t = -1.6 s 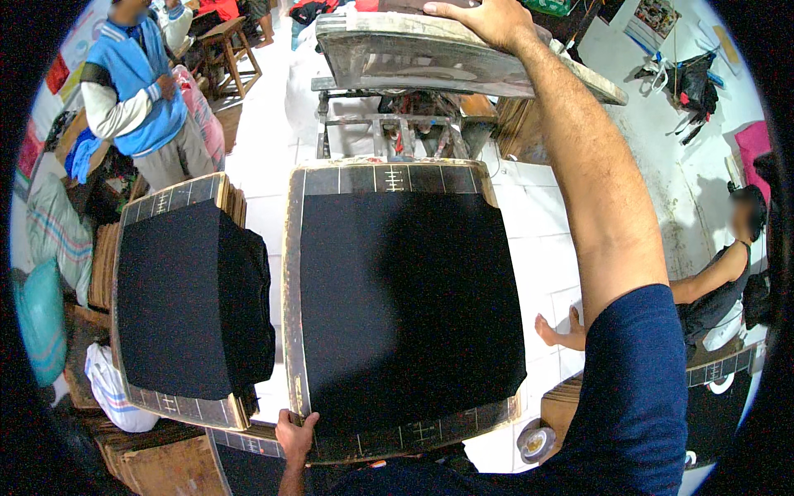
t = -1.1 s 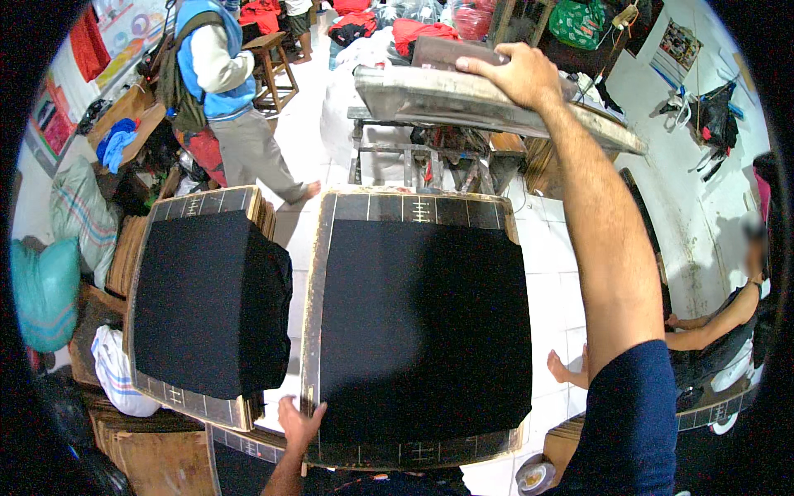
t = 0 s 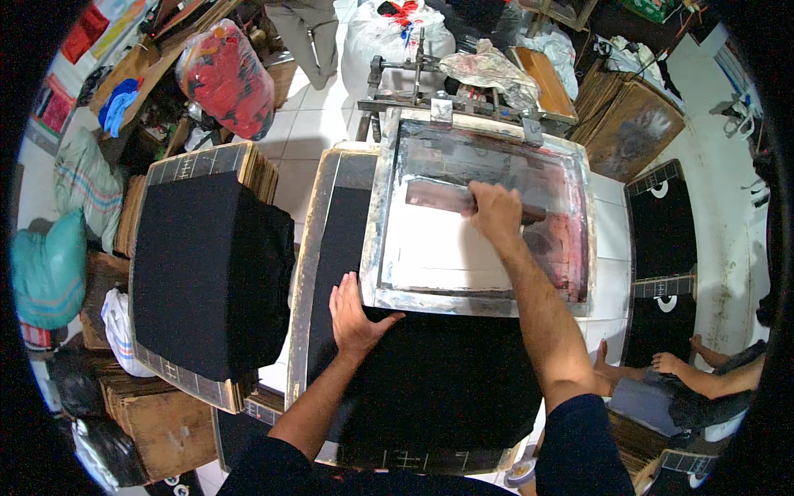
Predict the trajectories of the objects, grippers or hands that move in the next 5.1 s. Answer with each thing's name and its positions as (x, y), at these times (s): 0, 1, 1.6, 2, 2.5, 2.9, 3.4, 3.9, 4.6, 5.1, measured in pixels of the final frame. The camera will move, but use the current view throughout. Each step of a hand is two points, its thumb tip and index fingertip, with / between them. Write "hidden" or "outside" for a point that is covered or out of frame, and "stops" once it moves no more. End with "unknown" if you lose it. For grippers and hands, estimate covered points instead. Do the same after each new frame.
metal screen printing frame: (481, 213) (481, 213) (481, 213) (483, 218) (478, 217) (475, 214) (475, 216) (488, 221) (565, 125) (537, 71)
brown wooden squeegee: (475, 202) (471, 199) (467, 277) (468, 280) (464, 272) (465, 274) (476, 192) (468, 297) (537, 63) (544, 8)
left hand: (398, 316)/(352, 274) (399, 315)/(354, 276) (401, 310)/(353, 263) (399, 310)/(361, 273) (400, 312)/(364, 279) (399, 314)/(363, 284) (399, 314)/(365, 283) (398, 308)/(366, 277) (246, 299)/(237, 282) (251, 393)/(234, 379)
right hand: (465, 210)/(472, 194) (469, 207)/(469, 192) (470, 281)/(465, 270) (470, 286)/(466, 269) (476, 286)/(476, 267) (478, 284)/(476, 263) (474, 202)/(480, 185) (466, 311)/(471, 287) (518, 78)/(575, 61) (545, 17)/(592, 9)

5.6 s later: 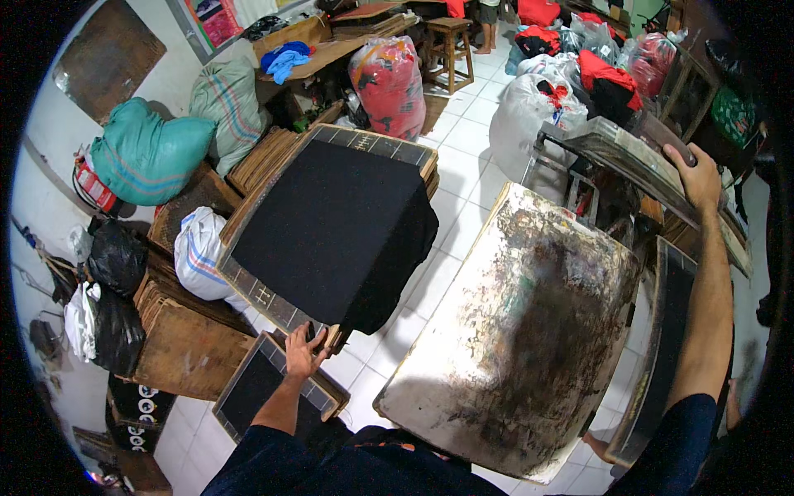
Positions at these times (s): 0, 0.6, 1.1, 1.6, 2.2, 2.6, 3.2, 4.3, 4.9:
metal screen printing frame: (658, 180) (653, 185) (649, 184) (656, 181) (660, 193) (662, 188) (665, 179) (614, 261) (593, 263)
brown wooden squeegee: (665, 139) (662, 142) (663, 142) (668, 144) (667, 152) (670, 152) (668, 136) (598, 291) (593, 248)
board with black fabric: (329, 229) (338, 238) (406, 292) (457, 291) (525, 344) (514, 346) (518, 345) (521, 336) (521, 336)
left hand: (328, 351)/(324, 330) (387, 363)/(407, 340) (315, 360)/(298, 357) (307, 350)/(316, 363) (391, 379)/(384, 386) (381, 400)/(353, 384) (391, 399)/(364, 383) (506, 253)/(523, 260) (515, 325)/(496, 277)
right hand: (666, 149)/(688, 149) (664, 150)/(685, 151) (666, 151)/(688, 150) (663, 149)/(683, 148) (659, 157)/(680, 155) (658, 152)/(681, 147) (660, 141)/(681, 136) (577, 288)/(601, 283) (583, 253)/(591, 242)

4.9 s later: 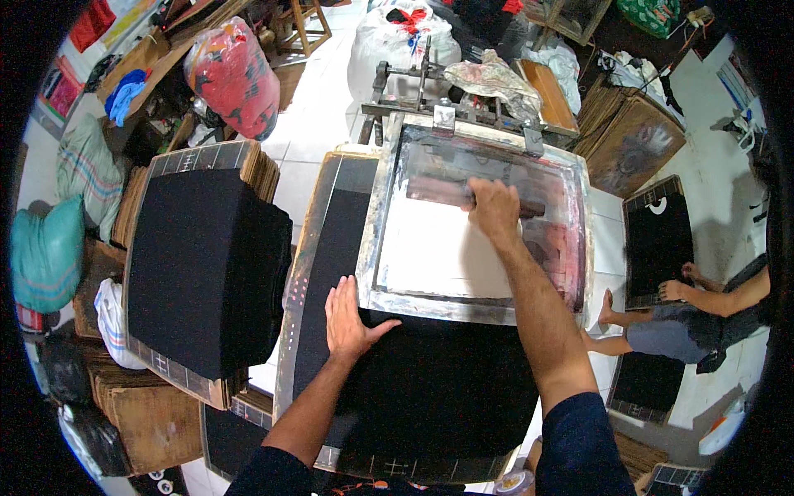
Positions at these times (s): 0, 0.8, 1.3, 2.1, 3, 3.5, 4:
metal screen printing frame: (476, 221) (476, 221) (476, 221) (478, 224) (472, 222) (478, 223) (526, 173)
brown wooden squeegee: (475, 198) (473, 188) (462, 277) (468, 260) (474, 185) (460, 303) (501, 183)
left hand: (395, 323)/(349, 276) (396, 322)/(352, 279) (395, 318)/(353, 276) (396, 315)/(365, 278) (394, 317)/(364, 281) (394, 313)/(368, 278) (405, 231)/(330, 152)
right hand: (463, 207)/(470, 191) (471, 197)/(471, 184) (465, 285)/(463, 269) (465, 270)/(466, 253) (468, 196)/(475, 171) (462, 322)/(459, 296) (477, 202)/(543, 180)

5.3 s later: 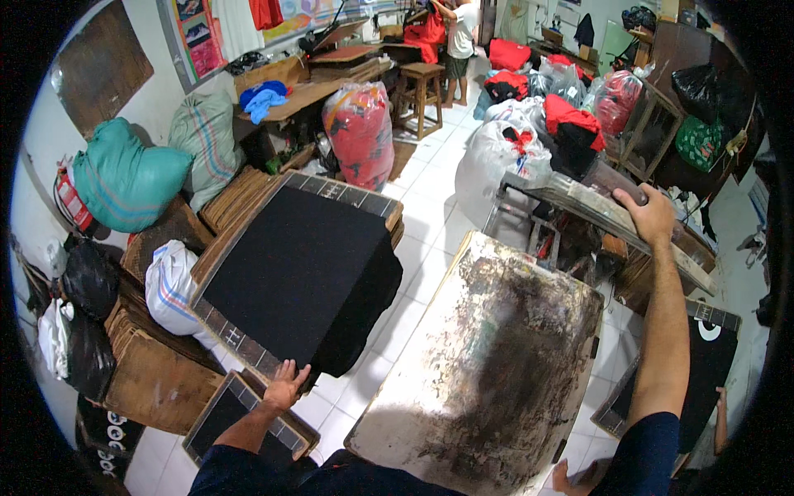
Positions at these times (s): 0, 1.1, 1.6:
metal screen printing frame: (608, 223) (612, 213) (616, 209)
brown wooden squeegee: (620, 186) (622, 170) (620, 168)
board with black fabric: (295, 275) (383, 349) (488, 369)
left hand: (298, 391)/(308, 365) (283, 422)/(288, 432) (345, 423)/(352, 434)
right hand: (616, 194)/(639, 191) (618, 179)/(640, 173) (613, 178)/(635, 168)

